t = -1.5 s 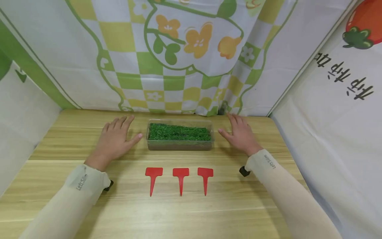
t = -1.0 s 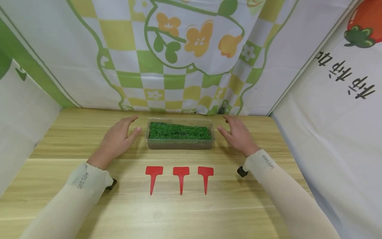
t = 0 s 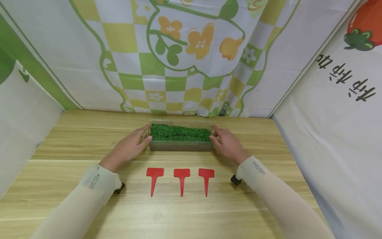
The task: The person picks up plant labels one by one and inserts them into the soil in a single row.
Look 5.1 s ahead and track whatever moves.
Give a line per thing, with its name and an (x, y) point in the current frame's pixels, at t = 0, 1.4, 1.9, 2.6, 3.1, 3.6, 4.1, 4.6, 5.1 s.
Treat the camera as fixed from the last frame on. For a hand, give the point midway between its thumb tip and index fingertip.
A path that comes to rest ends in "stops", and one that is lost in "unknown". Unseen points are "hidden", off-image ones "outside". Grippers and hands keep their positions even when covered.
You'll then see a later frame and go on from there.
right hand: (205, 130) (207, 133) (207, 134) (207, 134) (205, 152) (197, 172) (195, 180) stops

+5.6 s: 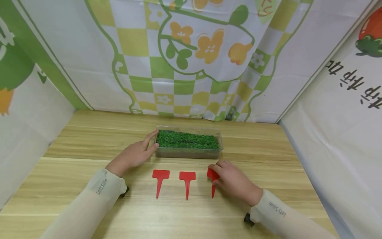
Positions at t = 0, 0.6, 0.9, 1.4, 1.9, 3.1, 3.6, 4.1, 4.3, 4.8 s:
red T-shaped plant label: (214, 178) (214, 169) (215, 156) (214, 140) (214, 134) (210, 138) stops
right hand: (205, 173) (209, 162) (210, 150) (211, 135) (209, 130) (206, 134) (205, 134) (202, 135) (203, 133) (202, 140)

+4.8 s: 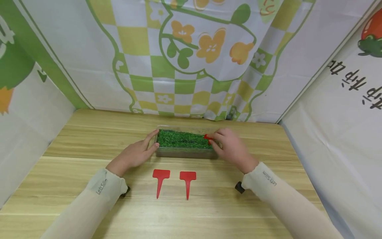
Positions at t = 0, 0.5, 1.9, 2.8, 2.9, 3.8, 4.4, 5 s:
red T-shaped plant label: (188, 181) (188, 181) (188, 181) (188, 179) (188, 179) (187, 179) (189, 175) (192, 155)
right hand: (203, 140) (190, 162) (174, 184) (177, 183) (177, 184) (178, 175) (182, 168) (188, 149)

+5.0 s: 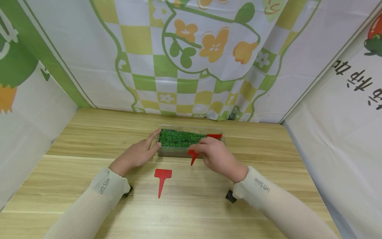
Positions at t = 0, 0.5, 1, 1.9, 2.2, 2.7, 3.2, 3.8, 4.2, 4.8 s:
red T-shaped plant label: (195, 155) (195, 140) (195, 133) (195, 135) stops
right hand: (190, 149) (192, 134) (191, 128) (190, 131) (189, 134) (187, 136) (185, 135) (174, 147) (164, 166) (155, 175)

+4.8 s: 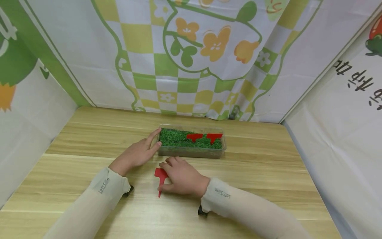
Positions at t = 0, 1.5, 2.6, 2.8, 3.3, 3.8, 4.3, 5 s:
red T-shaped plant label: (162, 177) (161, 176) (166, 170) (169, 165) (175, 145) (177, 136) (177, 132) (175, 135)
right hand: (155, 175) (153, 179) (160, 164) (163, 159) (169, 142) (172, 131) (171, 127) (168, 132)

